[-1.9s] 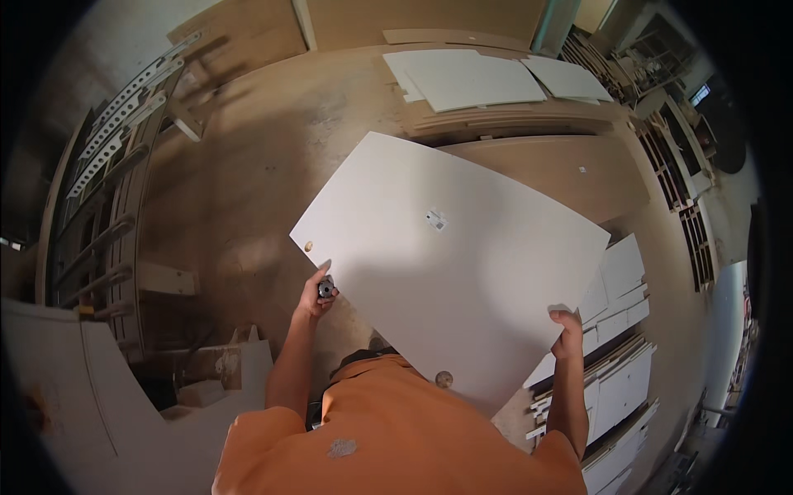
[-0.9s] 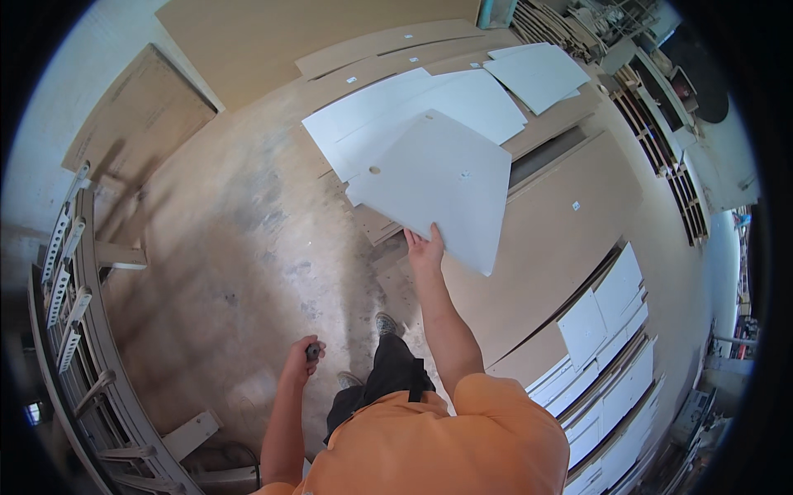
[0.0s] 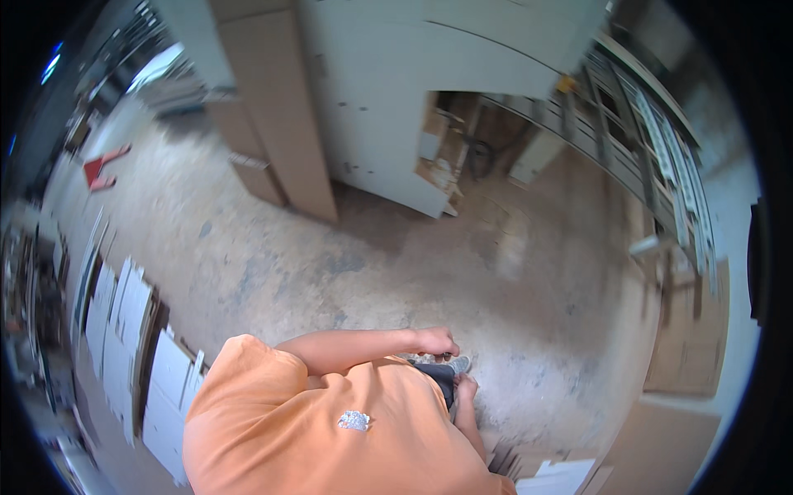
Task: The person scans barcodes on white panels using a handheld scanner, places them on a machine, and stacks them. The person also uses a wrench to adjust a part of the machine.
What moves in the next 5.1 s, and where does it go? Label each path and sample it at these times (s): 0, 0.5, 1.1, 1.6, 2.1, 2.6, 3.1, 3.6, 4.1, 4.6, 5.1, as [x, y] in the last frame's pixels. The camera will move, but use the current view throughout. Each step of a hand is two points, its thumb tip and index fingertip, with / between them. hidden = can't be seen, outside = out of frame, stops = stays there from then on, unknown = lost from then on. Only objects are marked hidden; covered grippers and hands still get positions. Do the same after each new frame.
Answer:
black collet nut: [444, 354] [260, 258] [170, 271] [142, 157] [158, 108] [187, 55] [217, 35] hidden hidden hidden hidden
left hand: [458, 353]/[448, 360] [266, 247]/[269, 257] [167, 266]/[173, 267] [145, 154]/[147, 158] [164, 105]/[162, 109] [193, 54]/[189, 59] [223, 35]/[218, 38] [241, 27]/[243, 30] [253, 14]/[253, 17] [276, 1]/[274, 3] outside/[273, 1]
right hand: [460, 373]/[456, 374] [375, 281]/[378, 288] [215, 183]/[220, 187] [226, 186]/[233, 190] [202, 111]/[203, 113] [235, 76]/[241, 78] [256, 28]/[259, 29] [222, 19]/[224, 19] [237, 6]/[240, 6] outside outside

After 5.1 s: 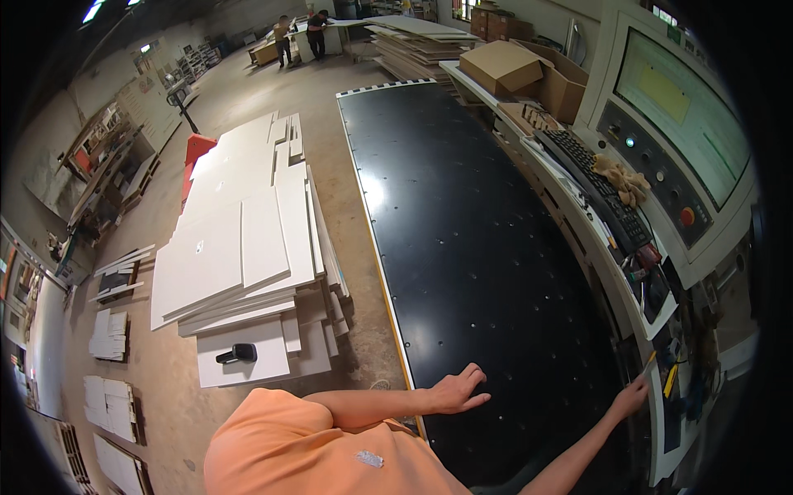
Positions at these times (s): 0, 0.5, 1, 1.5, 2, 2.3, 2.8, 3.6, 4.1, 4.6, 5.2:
yellow plastic bit case: hidden hidden hidden [417, 394] [423, 390] [426, 387] [432, 382] [438, 407] [442, 406] [525, 413] [617, 407]
translucent bit case cover: hidden hidden hidden [487, 459] [442, 421] [430, 431] [445, 420] [442, 416] [445, 412] [528, 420] [623, 415]
left hand: [486, 396]/[481, 380] [449, 429]/[427, 422] [432, 437]/[418, 431] [425, 384]/[409, 387] [432, 407]/[420, 401] [427, 414]/[412, 406] [446, 351]/[431, 383] [458, 386]/[438, 397] [462, 391]/[441, 395] [459, 394]/[442, 393] [446, 355]/[426, 367]
right hand: [640, 374]/[635, 376] [428, 441]/[431, 441] [412, 448]/[421, 445] [468, 454]/[474, 458] [424, 421]/[422, 419] [419, 428]/[420, 426] [437, 417]/[442, 417] [443, 423]/[451, 414] [454, 416]/[454, 418] [447, 414]/[446, 414] [596, 446]/[618, 444]

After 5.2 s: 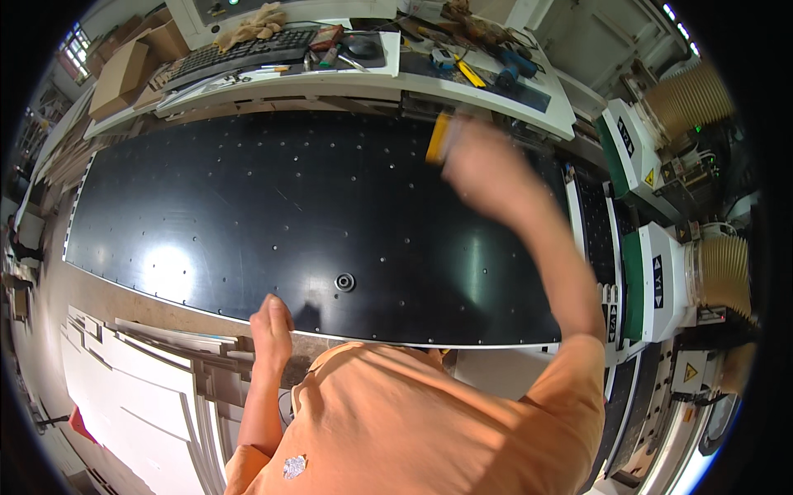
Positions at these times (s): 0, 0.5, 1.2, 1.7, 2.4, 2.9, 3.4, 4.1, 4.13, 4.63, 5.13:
black collet nut: [344, 282] [344, 282] [340, 286] [337, 289] [340, 299] [344, 302] [358, 333] [356, 346] [356, 347] [358, 358] [359, 363]
metal router bit: hidden [323, 317] [384, 279] [351, 295] [344, 297] [352, 283] [350, 314] [348, 323] [347, 324] [346, 335] [347, 339]
left hand: [277, 296]/[287, 317] [280, 276]/[305, 308] [366, 282]/[343, 275] [331, 269]/[340, 289] [330, 276]/[342, 292] [323, 280]/[359, 297] [382, 346]/[371, 325] [373, 356]/[372, 330] [374, 357]/[371, 328] [380, 372]/[374, 330] [378, 373]/[372, 341]
right hand: [468, 179]/[484, 154] [332, 320]/[332, 309] [391, 285]/[389, 287] [366, 300]/[369, 299] [348, 300]/[360, 298] [354, 280]/[349, 276] [353, 303]/[348, 308] [344, 311]/[336, 327] [344, 314]/[337, 330] [341, 330]/[338, 344] [346, 331]/[347, 352]

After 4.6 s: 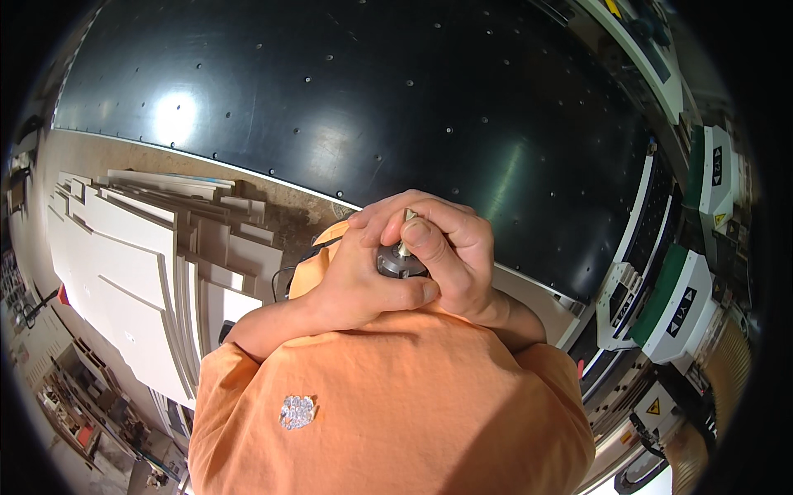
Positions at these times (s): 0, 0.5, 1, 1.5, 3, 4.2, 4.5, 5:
black collet nut: [401, 261] [402, 267] [403, 269] [404, 267] [406, 265] [420, 282] [417, 277] [415, 275]
metal router bit: [406, 233] [407, 240] [407, 241] [408, 239] [409, 237] [430, 257] [425, 249] [423, 245]
left hand: [429, 292]/[437, 229] [428, 293]/[429, 243] [430, 295]/[430, 243] [422, 290]/[420, 243] [432, 286]/[430, 244] [451, 312]/[450, 259] [441, 307]/[443, 250] [446, 305]/[445, 248]
right hand: [405, 226]/[386, 240] [415, 230]/[396, 254] [409, 235]/[391, 254] [417, 228]/[398, 257] [413, 224]/[392, 251] [442, 247]/[413, 267] [436, 237]/[406, 261] [433, 231]/[407, 259]

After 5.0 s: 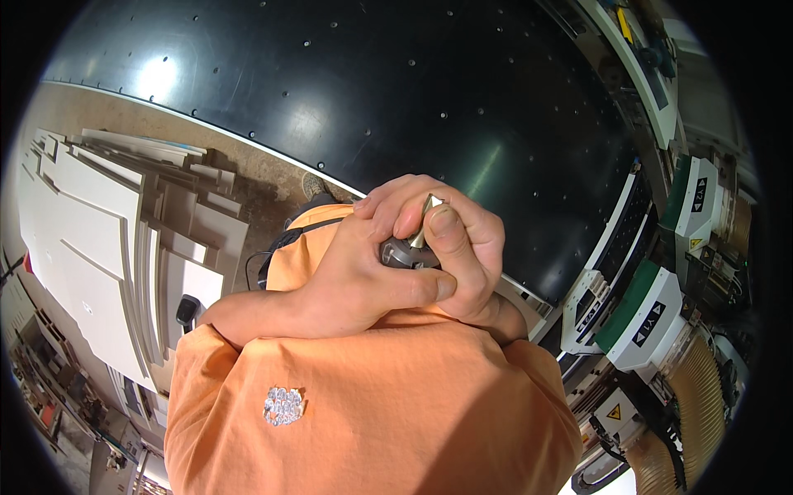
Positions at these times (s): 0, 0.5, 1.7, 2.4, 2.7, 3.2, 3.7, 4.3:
black collet nut: [406, 255] [406, 256] [409, 251] [412, 253] [410, 250] [412, 260] [414, 265] [421, 274]
metal router bit: [426, 222] [424, 221] [425, 217] [429, 215] [428, 211] [431, 223] [431, 230] [443, 242]
left hand: [439, 290]/[441, 230] [439, 288]/[440, 227] [440, 284]/[437, 218] [439, 280]/[439, 215] [440, 281]/[439, 219] [442, 285]/[438, 218] [443, 291]/[439, 236] [448, 303]/[453, 237]
right hand: [443, 207]/[404, 236] [439, 207]/[400, 236] [441, 205]/[409, 235] [445, 201]/[410, 237] [444, 198]/[410, 234] [447, 211]/[413, 246] [449, 218]/[413, 251] [464, 234]/[426, 265]

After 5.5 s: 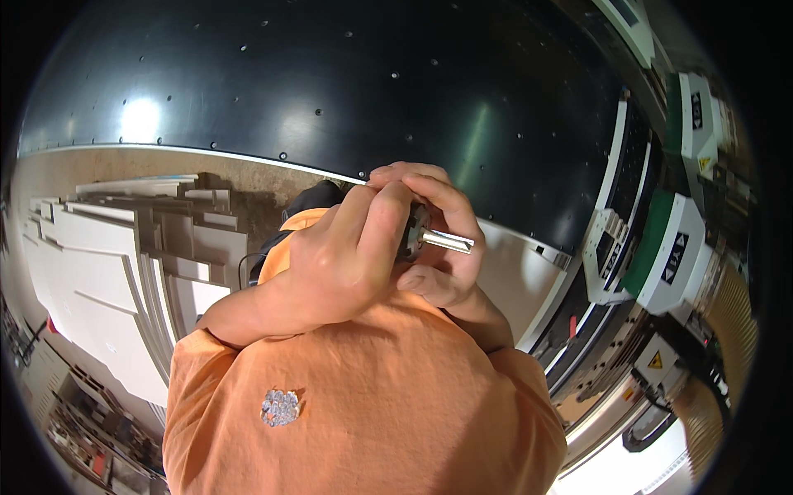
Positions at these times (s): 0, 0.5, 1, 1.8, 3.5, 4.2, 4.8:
black collet nut: [410, 233] [335, 194] [486, 262] [588, 371] hidden hidden hidden
metal router bit: [447, 241] [354, 190] [490, 269] hidden hidden hidden hidden
left hand: [405, 225]/[397, 179] [346, 202]/[336, 178] [471, 255]/[491, 241] [574, 373]/[590, 370] [656, 307]/[653, 307] [662, 289]/[659, 289] [662, 279]/[658, 282]
right hand: [398, 290]/[403, 175] [455, 278]/[488, 250] [480, 278]/[511, 255] [587, 385]/[593, 355] [641, 335]/[645, 333] [642, 334]/[647, 339] [643, 333]/[647, 341]

